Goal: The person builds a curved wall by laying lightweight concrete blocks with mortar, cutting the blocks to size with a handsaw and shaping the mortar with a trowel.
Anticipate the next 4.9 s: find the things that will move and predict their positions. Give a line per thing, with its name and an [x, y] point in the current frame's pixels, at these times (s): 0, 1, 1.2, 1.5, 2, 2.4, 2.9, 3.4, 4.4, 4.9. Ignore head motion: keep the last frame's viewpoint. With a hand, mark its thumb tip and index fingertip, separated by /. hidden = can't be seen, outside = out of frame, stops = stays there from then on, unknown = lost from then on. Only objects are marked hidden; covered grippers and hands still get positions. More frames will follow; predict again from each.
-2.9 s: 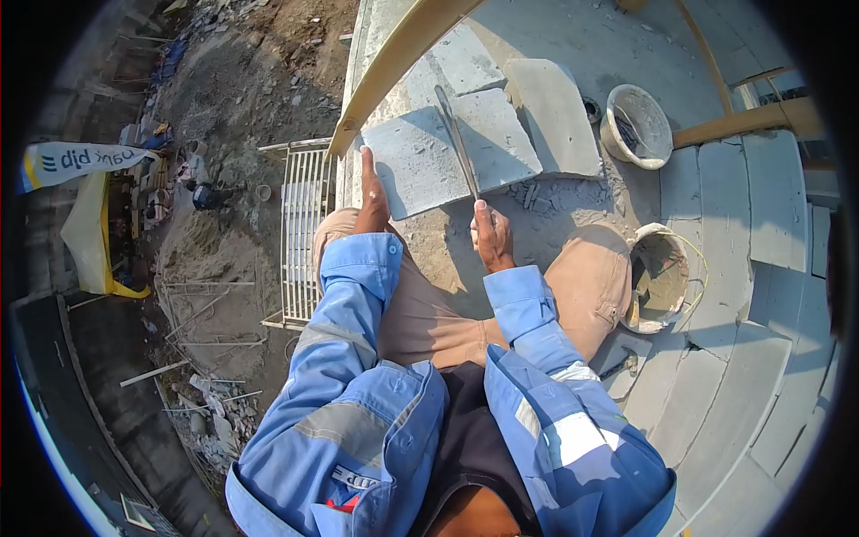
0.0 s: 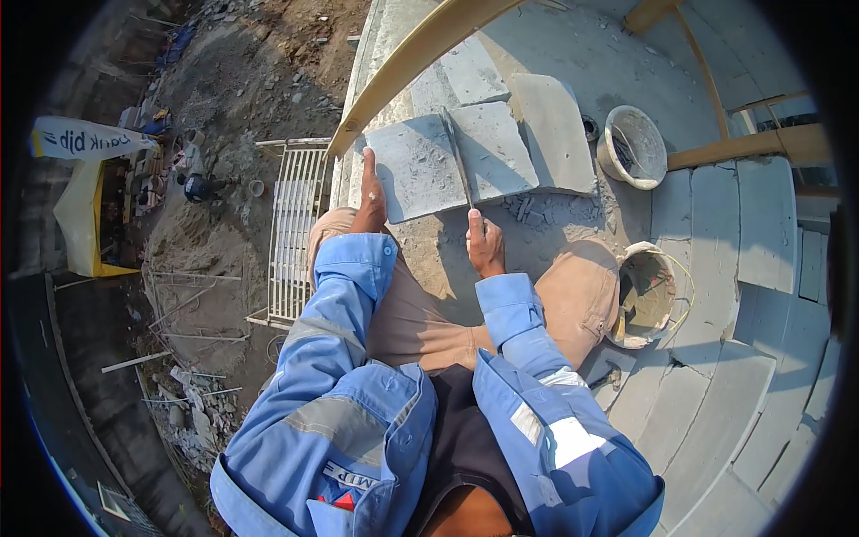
long-bladed machete: [459, 161] [475, 157] [462, 164] [461, 164] [472, 150] [457, 158] [462, 147] [459, 160] [485, 187] [461, 155]
light grey concrete block: hidden [435, 163] [437, 162] [437, 162] [437, 163] [437, 163] [439, 163] [438, 162] [455, 183] [436, 171]
right hand: [475, 211]/[472, 236] [485, 219]/[475, 240] [480, 214]/[472, 242] [479, 212]/[472, 240] [487, 216]/[474, 238] [471, 209]/[467, 234] [475, 209]/[468, 231] [474, 210]/[473, 234] [515, 229]/[518, 253] [502, 215]/[502, 242]

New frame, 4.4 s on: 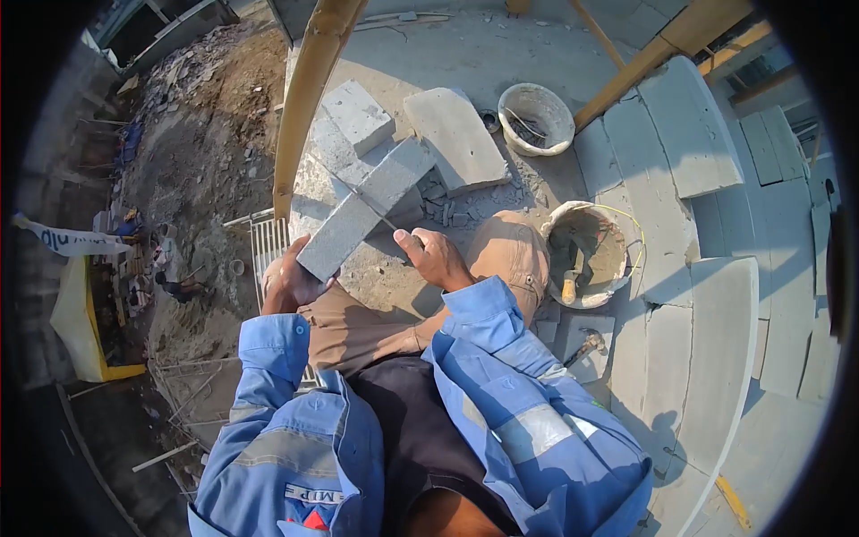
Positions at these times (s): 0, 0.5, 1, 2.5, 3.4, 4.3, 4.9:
long-bladed machete: [368, 207] [346, 189] [337, 138] [342, 184] [348, 158] [375, 195] [357, 206]
light grey concrete block: [360, 212] [337, 208] [335, 206] [333, 204] [337, 206] [344, 221] [350, 221]
left hand: [306, 236]/[333, 239] [327, 257]/[297, 236] [320, 251]/[284, 231] [324, 246]/[284, 227] [326, 248]/[288, 231] [295, 225]/[311, 228] [299, 225]/[318, 227]
right hand: [399, 231]/[420, 252] [389, 224]/[406, 247] [382, 218]/[381, 242] [385, 223]/[399, 250] [398, 233]/[402, 253] [416, 245]/[421, 268] [393, 244]/[404, 266]

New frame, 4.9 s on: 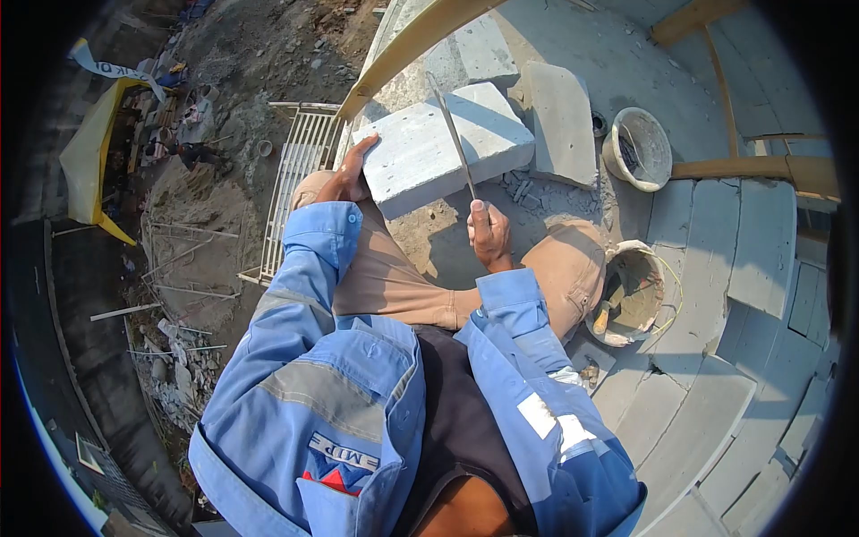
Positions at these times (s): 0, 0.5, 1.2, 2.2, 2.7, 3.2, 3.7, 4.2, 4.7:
long-bladed machete: [456, 145] [442, 106] [442, 94] [442, 104] [487, 100] [467, 160] [465, 150] [458, 149] [503, 129]
light grey concrete block: [432, 154] [427, 136] [419, 123] [420, 124] [422, 127] [433, 157] [431, 141] [427, 142] [403, 143]
left hand: [377, 135]/[394, 145] [358, 120]/[385, 129] [355, 114]/[384, 115] [352, 116]/[384, 121] [352, 117]/[382, 126] [381, 145]/[394, 148] [383, 133]/[395, 134] [383, 135]/[395, 135] [362, 134]/[382, 123]
right hand: [480, 203]/[474, 228] [471, 171]/[465, 193] [465, 160]/[460, 186] [464, 170]/[461, 195] [488, 201]/[466, 208] [486, 218]/[478, 241] [480, 203]/[470, 227] [474, 203]/[469, 227] [514, 205]/[497, 223]

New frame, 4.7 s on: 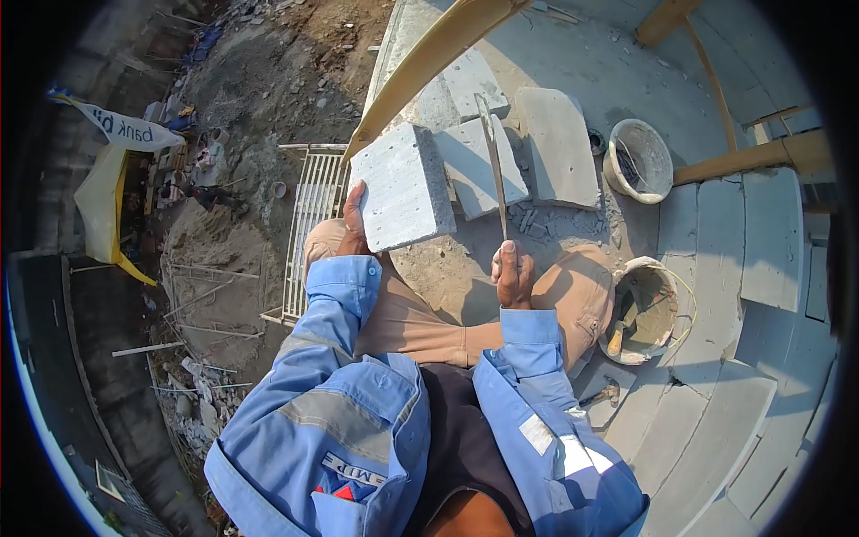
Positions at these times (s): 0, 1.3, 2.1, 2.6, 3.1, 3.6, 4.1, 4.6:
long-bladed machete: [495, 166] [492, 133] [489, 133] [499, 120] [492, 155] [484, 170] [486, 178] [489, 196]
light grey concrete block: [403, 188] [456, 157] stops
left hand: [362, 183]/[382, 169] [438, 176]/[422, 119] [433, 174]/[418, 120] [434, 174]/[417, 119] [432, 171]/[416, 116] [431, 168]/[417, 114] [437, 171]/[420, 120] [443, 172]/[421, 118]
right hand: [512, 241]/[498, 260] [528, 213]/[509, 236] [524, 199]/[504, 237] [547, 208]/[514, 230] [524, 218]/[502, 238] [509, 220]/[497, 247] [507, 216]/[499, 245] [507, 230]/[495, 254]

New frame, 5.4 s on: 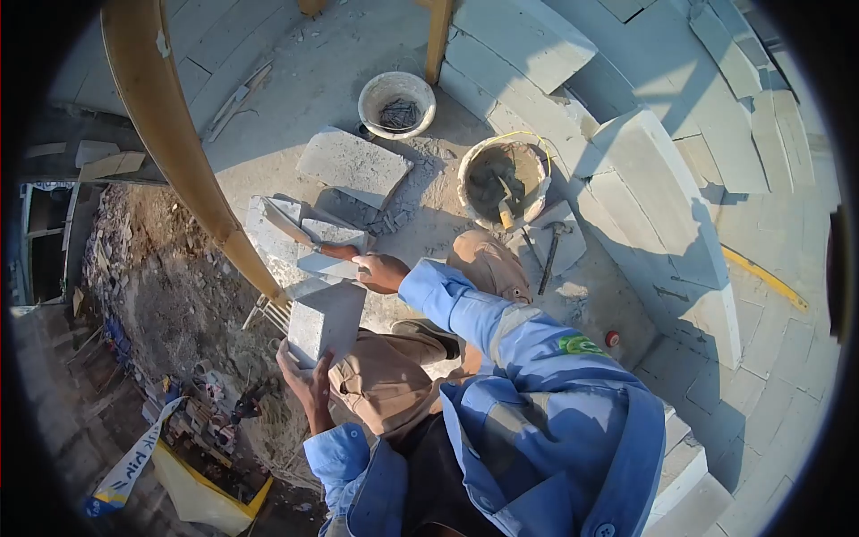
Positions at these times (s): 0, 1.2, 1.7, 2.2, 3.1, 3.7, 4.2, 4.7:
light grey concrete block: [326, 324] [588, 95] [587, 93] [589, 97] [593, 99] [591, 99] [586, 100] [537, 136]
left hand: [330, 352]/[288, 340] [552, 95]/[564, 113] [553, 92]/[568, 98] [556, 95]/[578, 103] [563, 97]/[586, 107] [541, 97]/[569, 98] [539, 97]/[565, 100] [521, 172]/[493, 172]
right hand: [356, 283]/[355, 260] [604, 107]/[608, 59] [600, 104]/[607, 58] [605, 102]/[608, 65] [614, 92]/[609, 60] [605, 99]/[606, 62] [603, 103]/[604, 63] [594, 108]/[548, 83]

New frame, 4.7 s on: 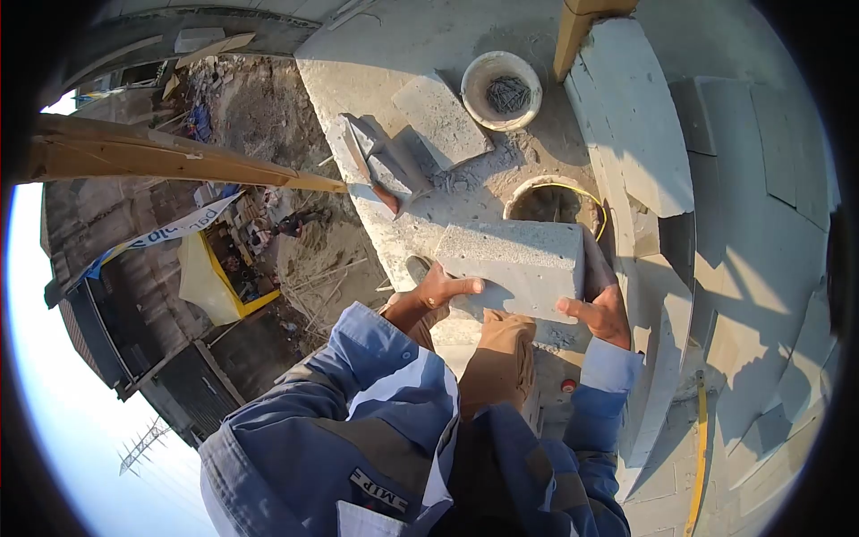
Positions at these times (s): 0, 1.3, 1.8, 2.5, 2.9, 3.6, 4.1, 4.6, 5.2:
long-bladed machete: [365, 169] [369, 185] [376, 181] [388, 186] [384, 187] [395, 184] [392, 188] [368, 195] [377, 196]
light grey concrete block: [513, 268] [369, 205] stops
left hand: [477, 285]/[482, 253] [369, 219]/[357, 193] stops
right hand: [559, 302]/[575, 226] [387, 219]/[395, 232] [393, 215]/[400, 228] [403, 217]/[411, 229] [402, 217]/[410, 229] [411, 212]/[420, 227] [414, 213]/[424, 228] [395, 227]/[408, 242] [399, 225]/[409, 235]

